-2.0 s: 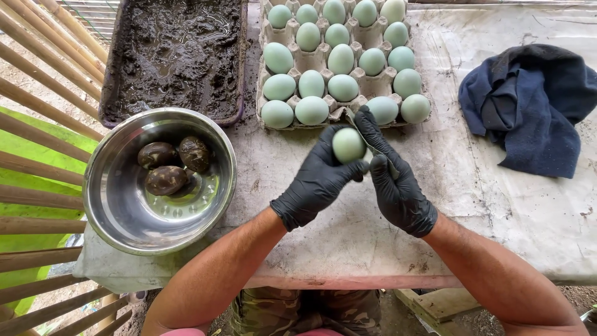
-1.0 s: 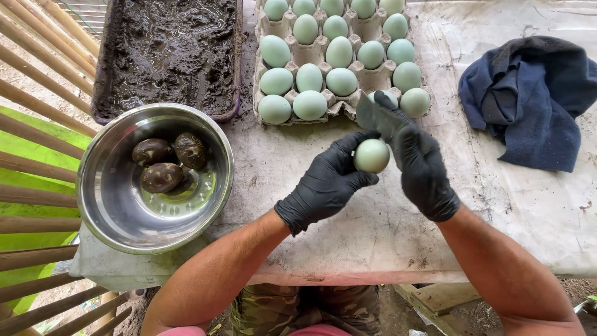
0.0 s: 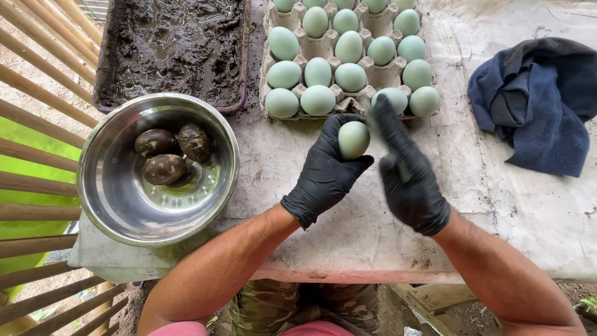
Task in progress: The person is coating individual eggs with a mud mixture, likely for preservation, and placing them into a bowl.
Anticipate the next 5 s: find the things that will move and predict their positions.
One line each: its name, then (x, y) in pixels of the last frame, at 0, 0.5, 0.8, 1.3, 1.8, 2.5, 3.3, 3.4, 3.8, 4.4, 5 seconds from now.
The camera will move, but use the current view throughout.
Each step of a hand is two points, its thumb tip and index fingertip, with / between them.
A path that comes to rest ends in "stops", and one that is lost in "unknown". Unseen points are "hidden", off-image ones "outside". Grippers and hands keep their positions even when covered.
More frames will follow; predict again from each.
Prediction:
pale green egg: (354, 139) (350, 135) (348, 132) (355, 137) (351, 135) (329, 141) (334, 152) (331, 144) (332, 152) (331, 138) (350, 151)
gray sandpaper piece: (383, 133) (354, 139) (349, 141) (375, 139) (354, 132) (340, 135) (344, 136) (332, 154) (336, 138) (346, 140) (365, 135)
left hand: (374, 159)/(364, 120) (374, 154)/(371, 127) (379, 153)/(369, 124) (379, 151)/(358, 116) (374, 152)/(363, 116) (314, 129)/(338, 116) (318, 135)/(336, 129) (319, 136)/(337, 130) (316, 138)/(337, 135) (340, 151)/(333, 126) (351, 161)/(346, 129)
right hand: (378, 143)/(373, 111) (362, 180)/(347, 131) (355, 183)/(341, 137) (364, 167)/(358, 119) (354, 178)/(336, 137) (345, 171)/(338, 127) (341, 193)/(331, 141) (339, 202)/(325, 155) (341, 197)/(322, 151) (365, 173)/(350, 126) (361, 175)/(349, 121)

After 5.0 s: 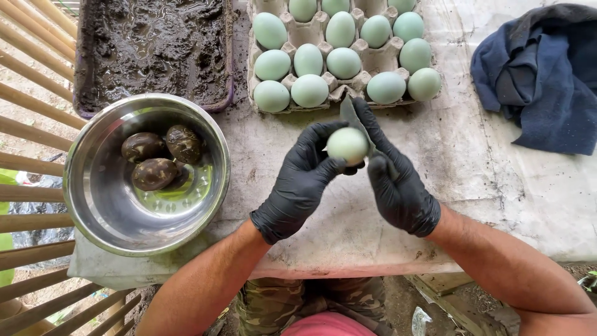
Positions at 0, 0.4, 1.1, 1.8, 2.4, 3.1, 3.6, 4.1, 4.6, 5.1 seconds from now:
pale green egg: (347, 147) (345, 147) (336, 137) (334, 132) (323, 130) (320, 149) (309, 145) (316, 146) hidden hidden
gray sandpaper piece: (361, 133) (360, 134) (355, 136) (329, 148) (319, 149) (334, 133) (311, 154) (313, 153) (335, 145) (328, 155)
left hand: (349, 158)/(342, 123) (342, 156)/(342, 128) (344, 154)/(336, 117) (338, 148)/(329, 118) (312, 133)/(324, 116) (300, 123)/(319, 127) (294, 118)/(321, 130) (302, 123)/(330, 143) (311, 147)/(330, 131) (291, 115)/(328, 122)
right hand: (358, 176)/(343, 117) (360, 154)/(353, 104) (369, 167)/(358, 107) (339, 201)/(320, 150) (329, 194)/(313, 149) (330, 196)/(317, 148) (321, 209)/(303, 165) (320, 206)/(305, 159) (320, 197)/(316, 143) (326, 195)/(321, 138)

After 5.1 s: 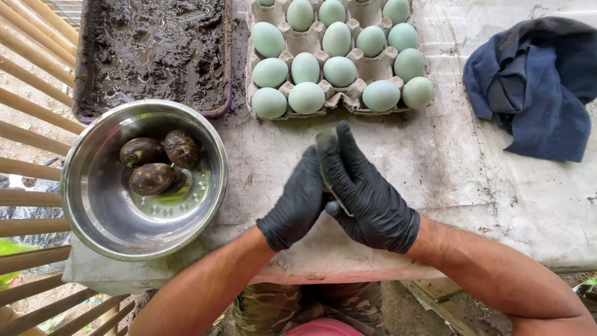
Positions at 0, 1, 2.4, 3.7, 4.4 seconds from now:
pale green egg: hidden (334, 174) (337, 163) (347, 169) (340, 165)
gray sandpaper piece: (326, 162) (337, 164) (345, 156) (357, 158) (352, 153)
left hand: (290, 123)/(326, 130) (321, 151)/(325, 139) (344, 169)/(337, 144) (355, 176)/(343, 158) (342, 170)/(330, 152)
right hand: (324, 201)/(320, 146) (325, 197)/(322, 141) (343, 188)/(338, 137) (352, 183)/(348, 132) (342, 184)/(337, 137)

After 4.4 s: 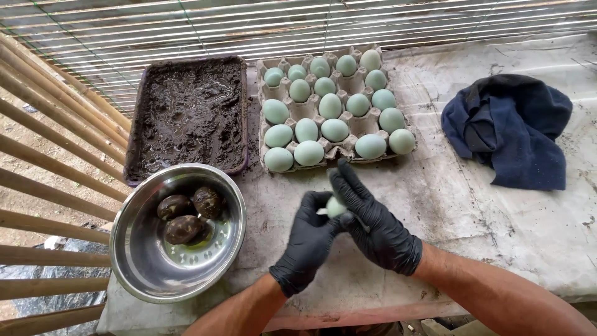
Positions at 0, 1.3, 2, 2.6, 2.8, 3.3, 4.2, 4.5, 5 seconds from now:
pale green egg: (338, 206) (326, 193) (339, 198) (322, 183) (350, 206) (343, 201) (328, 190) (348, 207) (336, 195)
gray sandpaper piece: (343, 194) (337, 195) (347, 196) (331, 199) (350, 189) (348, 195) (338, 200) (352, 195) (348, 200)
left hand: (340, 210)/(328, 196) (342, 200)/(326, 189) (344, 203)/(325, 193) (333, 195)/(324, 182) (348, 207)/(337, 190) (347, 207)/(335, 191) (344, 203)/(328, 185) (354, 215)/(340, 192) (342, 205)/(331, 185)
right hand: (338, 221)/(329, 182) (338, 213)/(327, 175) (342, 216)/(330, 175) (337, 217)/(327, 180) (345, 209)/(335, 172) (350, 206)/(338, 170) (343, 217)/(331, 177) (353, 207)/(343, 165) (346, 215)/(335, 175)

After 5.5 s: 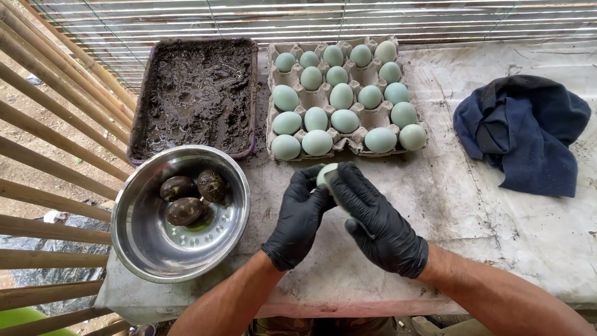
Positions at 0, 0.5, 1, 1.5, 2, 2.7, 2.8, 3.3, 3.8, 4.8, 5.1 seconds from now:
pale green egg: (329, 177) (329, 176) (340, 187) (325, 174) (337, 186) (324, 170) (340, 186) (345, 191) (321, 167) (356, 204) (345, 198)
gray sandpaper piece: (335, 189) (329, 189) (348, 183) (326, 188) (341, 183) (331, 186) (346, 183) (354, 185) (333, 189) (358, 186) (346, 184)
left hand: (336, 189)/(332, 171) (329, 184)/(327, 164) (344, 190)/(342, 172) (335, 183)/(324, 165) (341, 187)/(332, 162) (328, 181)/(322, 162) (337, 189)/(330, 168) (346, 195)/(340, 172) (330, 182)/(325, 167) (357, 207)/(352, 181) (348, 199)/(343, 177)
right hand: (345, 213)/(333, 175) (336, 222)/(324, 186) (346, 203)/(338, 166) (336, 217)/(323, 182) (341, 214)/(325, 177) (334, 221)/(321, 183) (344, 215)/(332, 175) (352, 208)/(342, 164) (340, 218)/(329, 176) (355, 209)/(340, 170) (344, 217)/(330, 180)

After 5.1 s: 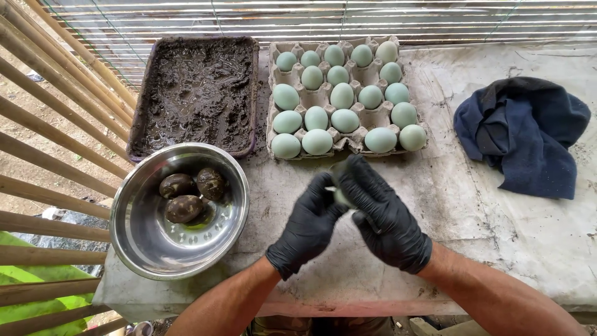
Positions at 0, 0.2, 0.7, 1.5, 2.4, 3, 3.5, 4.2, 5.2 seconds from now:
pale green egg: (344, 197) (340, 188) (331, 175) (325, 168) (329, 175) (350, 194) (332, 186) (350, 200) (329, 175)
gray sandpaper piece: (345, 183) (343, 178) (335, 179) (337, 184) (339, 184) (354, 180) (343, 187) (350, 181) (330, 186)
left hand: (347, 198)/(343, 176) (349, 196)/(345, 172) (329, 179)/(332, 157) (336, 183)/(329, 159) (340, 189)/(333, 163) (357, 202)/(347, 175) (347, 196)/(338, 175) (359, 205)/(348, 184) (334, 186)/(327, 169)
right hand: (343, 216)/(329, 179) (351, 209)/(337, 169) (337, 213)/(326, 178) (346, 217)/(331, 179) (349, 215)/(334, 174) (357, 207)/(342, 164) (350, 213)/(334, 173) (351, 206)/(336, 167) (336, 223)/(321, 185)

